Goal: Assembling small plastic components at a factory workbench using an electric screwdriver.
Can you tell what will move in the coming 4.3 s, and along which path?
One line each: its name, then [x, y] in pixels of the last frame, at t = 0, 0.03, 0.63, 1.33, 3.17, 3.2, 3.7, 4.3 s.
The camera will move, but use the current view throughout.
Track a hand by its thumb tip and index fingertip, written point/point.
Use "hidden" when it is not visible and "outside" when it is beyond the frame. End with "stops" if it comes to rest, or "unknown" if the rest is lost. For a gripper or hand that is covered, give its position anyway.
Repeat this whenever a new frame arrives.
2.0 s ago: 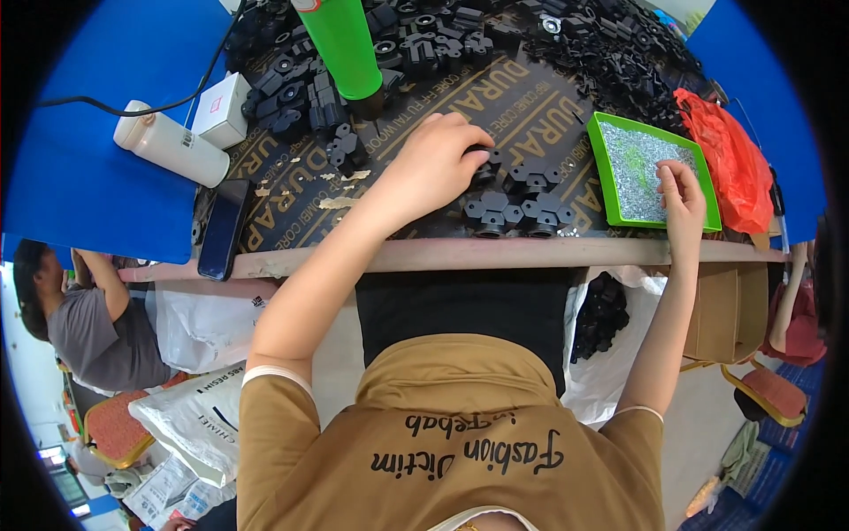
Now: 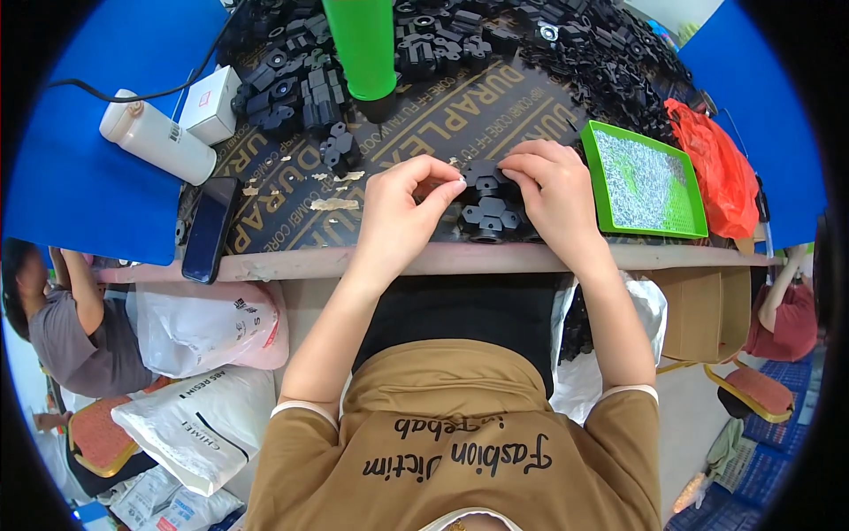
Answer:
black plastic housing: hidden hidden hidden hidden [401, 169] [396, 171] [400, 172] [353, 185]
black plastic housing with metal bearing: [548, 33] [548, 33] [548, 33] [548, 33] [548, 33] [548, 33] [546, 22] [533, 123]
left hand: [458, 185]/[455, 180] [459, 184]/[455, 179] [477, 207]/[482, 202] [412, 195]/[422, 187] [350, 167]/[415, 131] [347, 162]/[412, 132] [370, 169]/[402, 148] [310, 186]/[350, 152]
right hand: [516, 171]/[510, 166] [516, 171]/[510, 166] [499, 210]/[494, 198] [478, 177]/[476, 173] [637, 110]/[632, 105] [633, 102]/[629, 98] [539, 29]/[551, 20] [595, 130]/[559, 82]

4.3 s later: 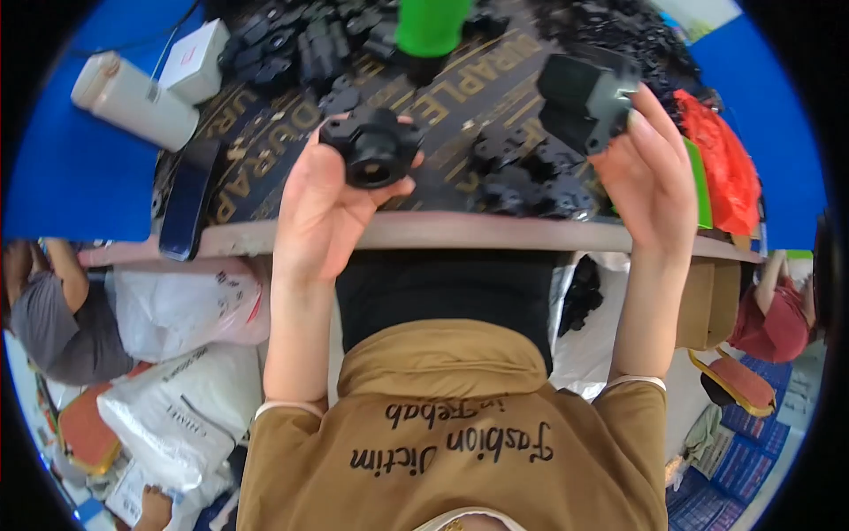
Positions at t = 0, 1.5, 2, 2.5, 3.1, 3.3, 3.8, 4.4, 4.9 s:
black plastic housing: [371, 146] [423, 189] stops
black plastic housing with metal bearing: [586, 100] [419, 145] stops
small black two-pronged clip: hidden hidden hidden hidden hidden [583, 25] [578, 185] [448, 120] [442, 120]
left hand: [317, 145]/[362, 109] [404, 201]/[410, 158] [420, 147]/[422, 121] [395, 126]/[406, 119] [383, 120]/[401, 118] [381, 114]/[398, 110] [438, 207]/[452, 173] [403, 174]/[408, 119] [409, 169]/[412, 127]
right hand: [638, 117]/[601, 62] [660, 149]/[654, 145] [588, 54]/[585, 50] [578, 40]/[585, 42] [562, 30]/[567, 20] [576, 27]/[587, 17] [602, 193]/[583, 165] [455, 113]/[438, 107] [446, 112]/[428, 108]

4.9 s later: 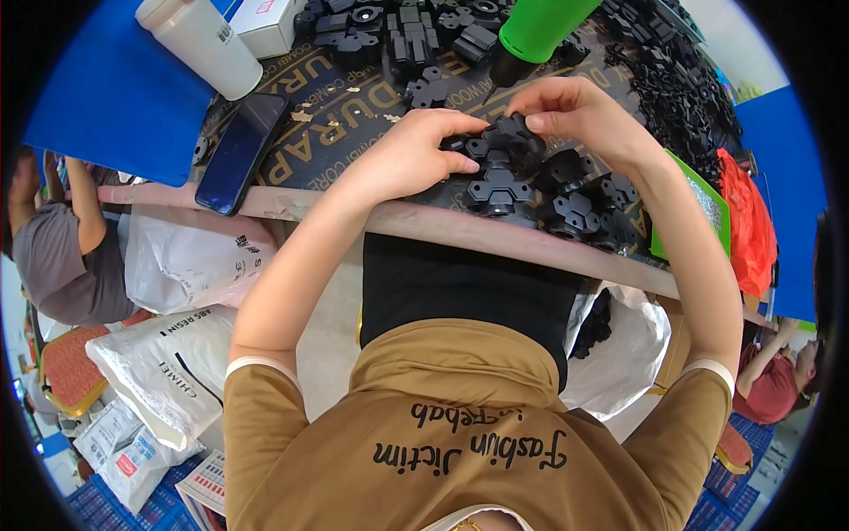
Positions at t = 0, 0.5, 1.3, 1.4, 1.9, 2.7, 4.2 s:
small black two-pronged clip: hidden hidden hidden [416, 164] [509, 279] [537, 166] [505, 185]
left hand: [476, 169]/[484, 129] [472, 170]/[483, 134] [412, 106]/[450, 110] [327, 83]/[442, 93] [495, 300]/[531, 176] [494, 228]/[478, 165] [487, 218]/[468, 149]
right hand: [524, 124]/[507, 115] [505, 129]/[497, 122] [514, 127]/[534, 126] [538, 129]/[547, 125] [516, 293]/[528, 257] [552, 177]/[548, 147] [506, 223]/[503, 186]

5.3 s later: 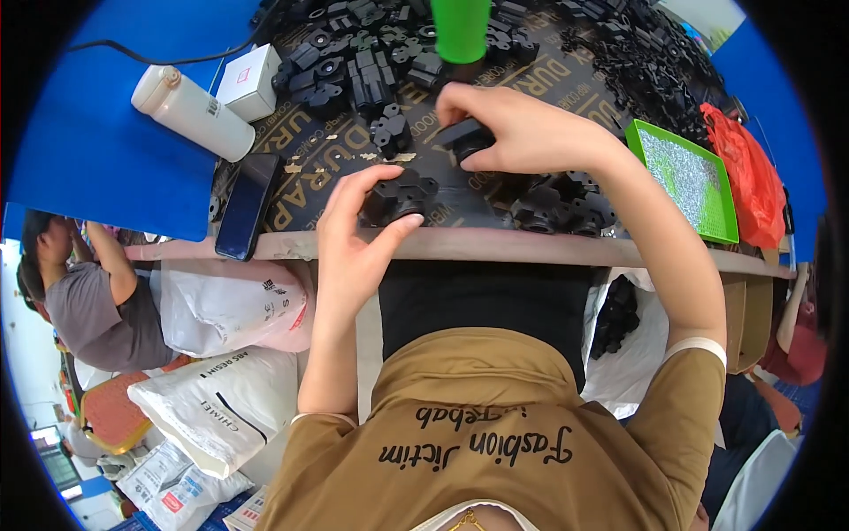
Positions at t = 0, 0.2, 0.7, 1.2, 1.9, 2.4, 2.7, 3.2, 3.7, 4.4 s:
black plastic housing: [401, 198] [431, 197] [474, 200] [488, 204] [480, 203] stops
black plastic housing with metal bearing: [467, 139] [465, 129] [473, 148] [479, 168] stops
left hand: [415, 221]/[397, 171] [437, 221]/[417, 178] [471, 222]/[459, 181] [480, 187]/[471, 152] [627, 150]/[621, 146] [650, 164]/[648, 155] [656, 164]/[655, 147] [465, 159]/[461, 156] [453, 151]/[450, 146] [459, 158]/[453, 153]
right hand: [471, 158]/[450, 121] [461, 144]/[442, 105] [481, 158]/[463, 129] [540, 155]/[521, 139] [673, 155]/[670, 141] [654, 185]/[656, 176] [660, 179]/[662, 175] [673, 173]/[670, 169] [524, 162]/[528, 149] [515, 165]/[505, 155]

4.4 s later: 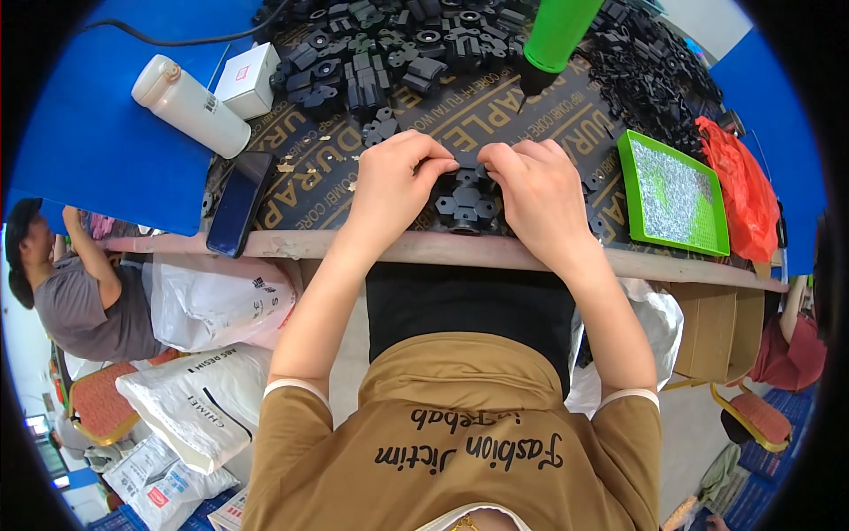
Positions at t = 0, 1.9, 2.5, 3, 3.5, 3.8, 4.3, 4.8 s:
left hand: [448, 163]/[443, 158] [629, 240]/[634, 236] [429, 196]/[433, 190] [439, 210]/[442, 198] [442, 222]/[444, 202] [445, 220]/[445, 202] stops
right hand: [504, 172]/[494, 161] [636, 245]/[628, 240] [584, 250]/[583, 239] [536, 215]/[536, 209] [507, 205]/[511, 206] [503, 201]/[511, 197] stops

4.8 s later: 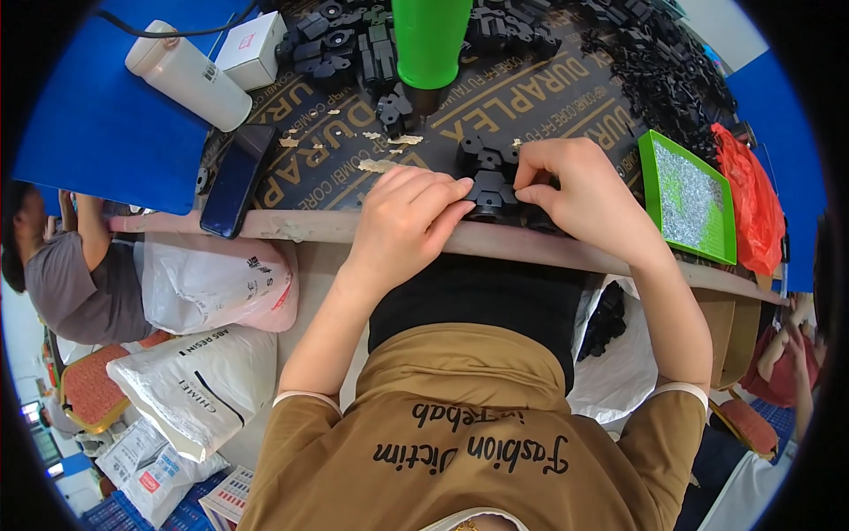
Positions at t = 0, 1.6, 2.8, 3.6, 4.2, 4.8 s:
left hand: [467, 207]/[463, 189] [464, 206]/[462, 190] [464, 207]/[463, 190] [471, 218]/[456, 171] [473, 218]/[456, 174] [444, 193]/[437, 172]
right hand: [531, 189]/[534, 186] [546, 209]/[538, 198] [551, 199]/[540, 173] [525, 140]/[518, 115] [503, 138]/[498, 117] [631, 126]/[624, 111]

